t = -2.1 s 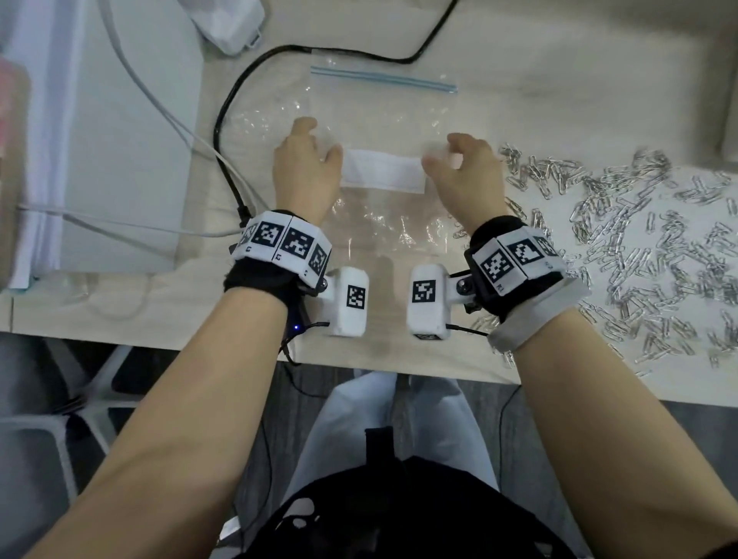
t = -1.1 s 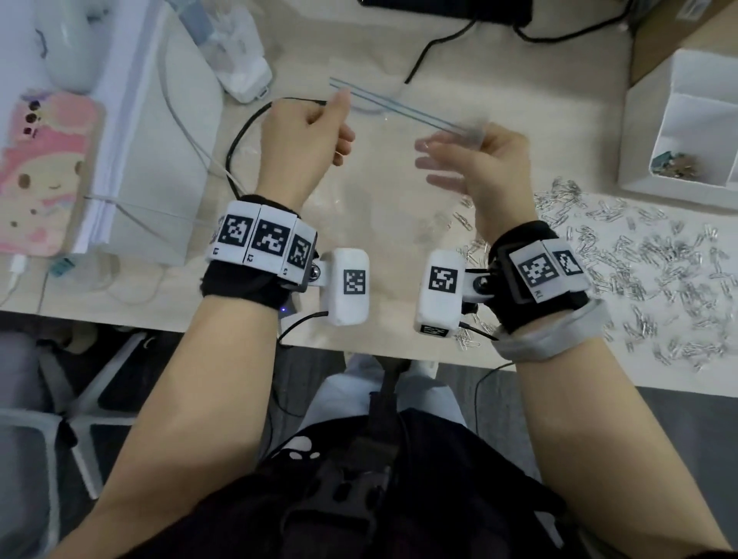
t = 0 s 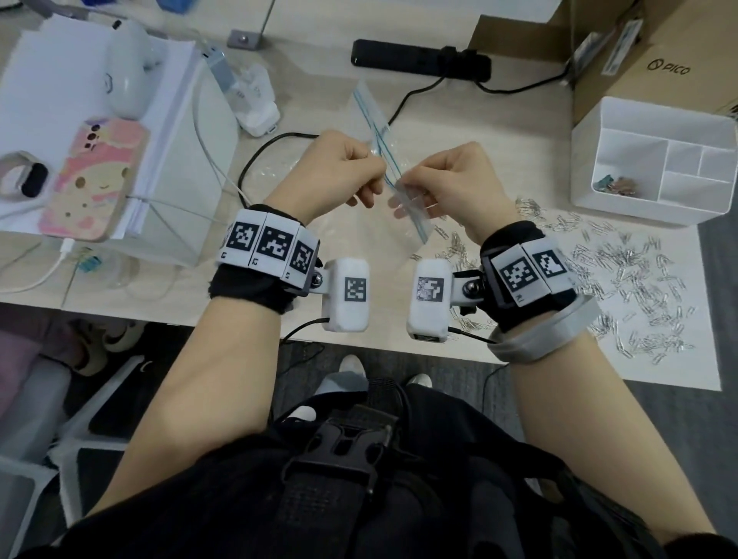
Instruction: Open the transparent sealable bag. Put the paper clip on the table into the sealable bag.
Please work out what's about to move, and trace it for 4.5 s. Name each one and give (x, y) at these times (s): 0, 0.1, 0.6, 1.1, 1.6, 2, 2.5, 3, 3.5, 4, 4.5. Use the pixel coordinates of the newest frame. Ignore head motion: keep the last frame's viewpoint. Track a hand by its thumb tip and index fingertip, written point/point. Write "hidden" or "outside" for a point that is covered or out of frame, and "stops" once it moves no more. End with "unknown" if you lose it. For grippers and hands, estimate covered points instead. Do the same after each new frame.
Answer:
clear zip bag with blue seal: (390, 167) (395, 171) (392, 160) (385, 185) (388, 187) (403, 202) (525, 277) (618, 396) (574, 395) (519, 393) (482, 406)
bunch of silver paper clips: hidden hidden hidden hidden hidden hidden hidden (454, 275) (454, 275) (454, 275) (441, 298)
left hand: (376, 173)/(380, 192) (368, 168)/(367, 189) (329, 144)/(328, 164) (319, 157)/(317, 181) (347, 185)/(332, 166) (352, 184)/(345, 178) (468, 252)/(473, 244) (554, 358)/(576, 357) (546, 362)/(558, 359) (504, 355)/(514, 353) (446, 298)/(444, 272)
right hand: (407, 186)/(401, 198) (422, 181)/(414, 193) (456, 167)/(448, 167) (449, 188)/(450, 190) (426, 202)/(427, 196) (444, 231)/(448, 212) (589, 292)/(571, 270) (563, 456)/(678, 366) (525, 416)/(607, 367) (491, 393)/(536, 396) (463, 412)/(496, 419)

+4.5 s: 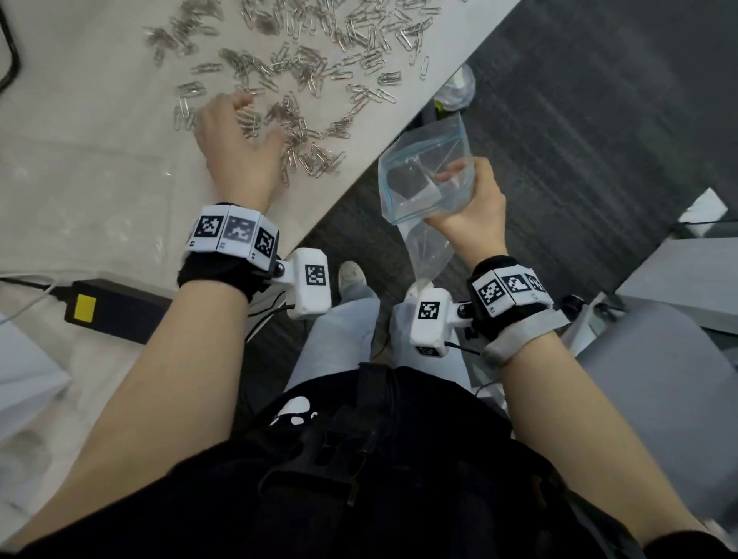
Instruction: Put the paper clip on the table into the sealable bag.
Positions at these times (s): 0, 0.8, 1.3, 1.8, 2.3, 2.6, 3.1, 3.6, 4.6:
clear zip bag with blue seal: (424, 182) (389, 194) (384, 196) stops
bunch of silver paper clips: (283, 133) (293, 147) (310, 147) (324, 149) (342, 157) (353, 166) (352, 168) (352, 168) (362, 163)
left hand: (282, 125)/(254, 103) (308, 172)/(253, 111) (321, 172)/(296, 113) (320, 179)/(319, 102) (346, 175)/(351, 139) (358, 185)/(365, 159) (325, 156)/(325, 121) (324, 181)/(295, 105) (359, 199)/(374, 127)
right hand: (413, 207)/(445, 178) (376, 210)/(407, 187) (374, 214)/(403, 188) (370, 208)/(398, 186) (369, 208)/(397, 187) (369, 205)/(396, 186) stops

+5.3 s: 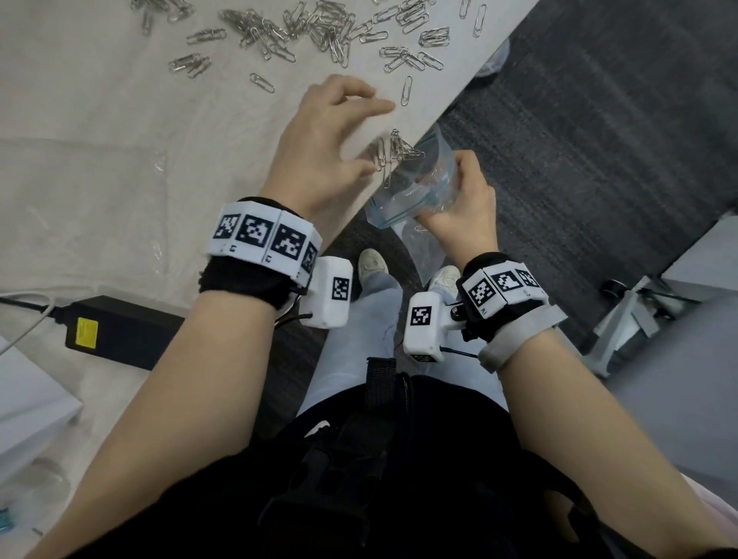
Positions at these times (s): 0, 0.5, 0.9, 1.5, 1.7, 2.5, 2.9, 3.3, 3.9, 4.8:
clear zip bag with blue seal: (415, 188) (419, 189) (419, 185) (420, 184) (418, 181) (422, 180) (424, 174) (424, 182) stops
bunch of silver paper clips: (392, 151) (407, 165) hidden hidden hidden hidden hidden hidden hidden hidden
bunch of silver paper clips: (265, 35) (265, 35) (265, 35) (268, 37) (278, 40) (305, 50) (306, 60) (317, 59) (336, 116) (362, 115)
left hand: (379, 165)/(388, 109) (403, 179)/(416, 151) (289, 76)/(281, 35) (314, 102)/(263, 48) (294, 86)/(240, 28) (291, 59)/(292, 32) outside (324, 81)/(304, 36) (344, 158)/(313, 67) (337, 145)/(340, 74)
right hand: (404, 197)/(432, 171) (403, 195)/(433, 170) (408, 194)/(436, 168) (410, 188)/(437, 161) (408, 183)/(436, 157) (409, 172)/(437, 152) (412, 174)/(440, 147) (416, 191)/(443, 161) (416, 197)/(444, 171) (414, 190)/(442, 166)

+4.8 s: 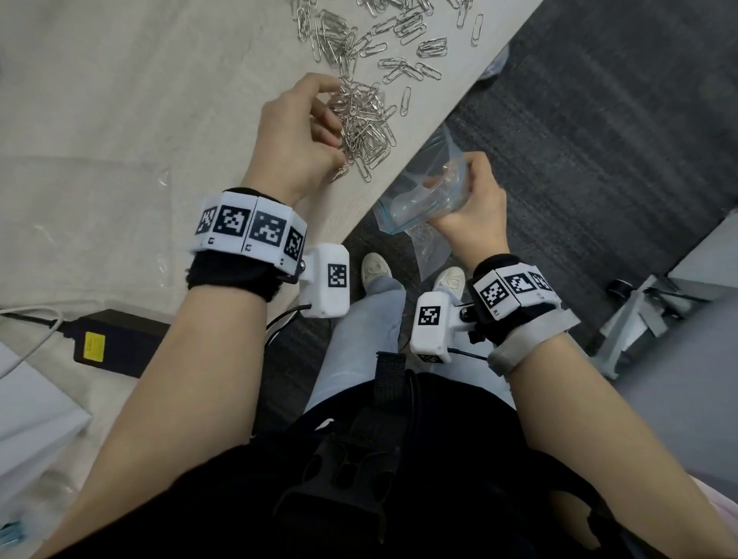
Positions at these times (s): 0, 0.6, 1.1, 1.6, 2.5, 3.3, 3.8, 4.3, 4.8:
clear zip bag with blue seal: (423, 190) (425, 188) (424, 188) (422, 190) (424, 190) (428, 183) (445, 161) (454, 147) (457, 141)
bunch of silver paper clips: (362, 127) (369, 131) (389, 148) (393, 149) (405, 158) hidden hidden hidden hidden
bunch of silver paper clips: (375, 35) (375, 35) (375, 35) (375, 35) (375, 35) (375, 35) outside outside outside
left hand: (338, 157)/(339, 87) (373, 177)/(392, 95) (396, 169)/(404, 133) (405, 177)/(411, 115) (415, 172)/(424, 149) (412, 159)/(421, 157) outside (380, 23)/outside outside
right hand: (415, 199)/(443, 174) (416, 195)/(444, 171) (412, 191)/(441, 169) (405, 189)/(436, 166) (407, 186)/(437, 166) (410, 177)/(444, 161) (434, 166)/(465, 145) (436, 141)/(470, 116) (438, 129)/(473, 111)

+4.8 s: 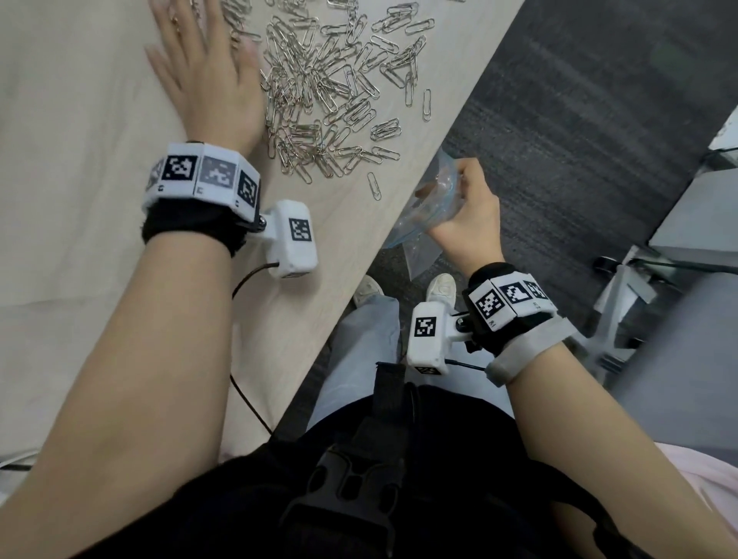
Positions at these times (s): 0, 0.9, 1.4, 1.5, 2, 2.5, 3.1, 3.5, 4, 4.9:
clear zip bag with blue seal: (427, 209) (426, 223) (422, 226) (421, 228) (418, 231) (422, 237) (416, 232) (418, 237) stops
bunch of silver paper clips: (323, 98) (331, 121) (340, 172) (339, 174) (358, 188) (392, 213) (354, 213) (372, 204) (389, 216) (397, 214)
left hand: (248, 43)/outside (412, 154)/(402, 98) (371, 196)/(358, 136) (364, 226)/(339, 125) (386, 212)/(380, 176) (417, 238)/(421, 203) (344, 251)/(303, 140) (381, 247)/(369, 185) (408, 249)/(407, 205) (413, 245)/(415, 207)
right hand: (406, 201)/(437, 177) (411, 227)/(442, 200) (413, 236)/(440, 212) (413, 239)/(440, 214) (408, 238)/(437, 214) (404, 235)/(436, 214) (407, 235)/(432, 215) (403, 235)/(432, 215) (396, 235)/(430, 213) (392, 235)/(427, 214)

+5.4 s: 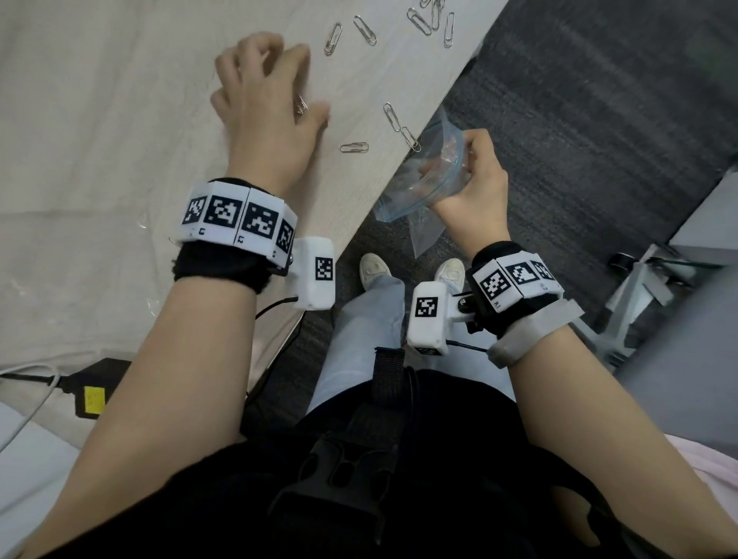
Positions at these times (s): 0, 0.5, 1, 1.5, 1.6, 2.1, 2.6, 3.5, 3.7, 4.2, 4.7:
clear zip bag with blue seal: (423, 176) (422, 179) (423, 181) (426, 184) (425, 180) (445, 158) (463, 126) (470, 110) (469, 106) (478, 92) (491, 78)
bunch of silver paper clips: (398, 127) (387, 132) (399, 130) (415, 138) hidden hidden hidden hidden hidden hidden hidden
left hand: (326, 105)/(307, 57) (379, 139)/(369, 101) (397, 157)/(398, 117) (417, 150)/(429, 134) (395, 124)/(407, 108) (382, 79)/outside (420, 78)/(381, 19) outside outside outside outside
right hand: (412, 175)/(443, 156) (408, 176)/(441, 157) (410, 180)/(443, 161) (412, 178)/(446, 161) (413, 176)/(447, 160) (440, 160)/(470, 144) (458, 132)/(489, 107) (461, 110)/(492, 81) (460, 102)/(488, 76) (463, 86)/(494, 66) (477, 79)/(509, 47)

